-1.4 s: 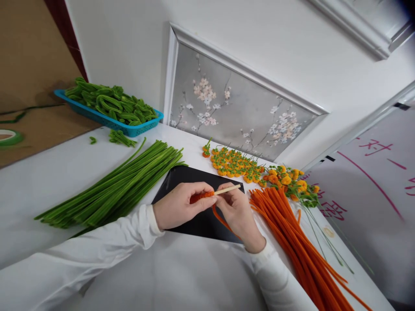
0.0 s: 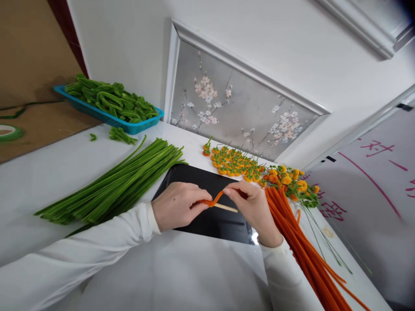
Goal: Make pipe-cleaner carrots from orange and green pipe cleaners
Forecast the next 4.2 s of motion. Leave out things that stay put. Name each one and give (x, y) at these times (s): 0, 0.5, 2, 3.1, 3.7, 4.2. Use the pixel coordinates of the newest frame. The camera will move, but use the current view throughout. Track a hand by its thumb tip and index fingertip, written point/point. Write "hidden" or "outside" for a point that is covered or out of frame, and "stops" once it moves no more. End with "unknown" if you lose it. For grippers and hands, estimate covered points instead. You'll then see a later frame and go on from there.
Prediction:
orange pipe cleaner: (213, 202) (211, 201) (207, 190) (214, 208) (206, 197) (200, 195)
wooden stick: (219, 206) (224, 203) (213, 185) (224, 212) (219, 195) (216, 193)
left hand: (206, 203)/(211, 204) (211, 201)/(222, 197) (205, 188)/(209, 188) (210, 205)/(221, 201) (210, 200)/(219, 203) (209, 199)/(208, 184)
right hand: (225, 190)/(224, 193) (219, 198)/(221, 209) (220, 201)/(217, 203) (221, 198)/(223, 207) (216, 200)/(219, 192) (211, 194)/(208, 197)

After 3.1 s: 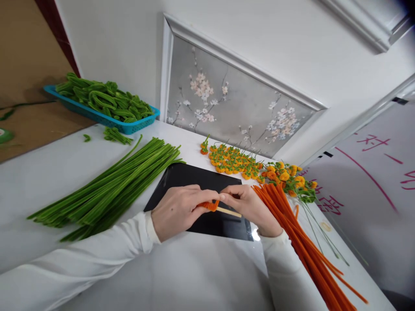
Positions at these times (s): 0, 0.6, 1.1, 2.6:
orange pipe cleaner: (211, 206) (203, 196) (198, 194) (197, 195)
wooden stick: (222, 210) (217, 194) (214, 191) (213, 193)
left hand: (207, 204)/(219, 200) (207, 199)/(216, 201) (207, 198)/(205, 183) (202, 197)/(209, 191)
right hand: (218, 196)/(220, 206) (214, 199)/(216, 191) (208, 193)/(206, 196) (206, 193)/(205, 198)

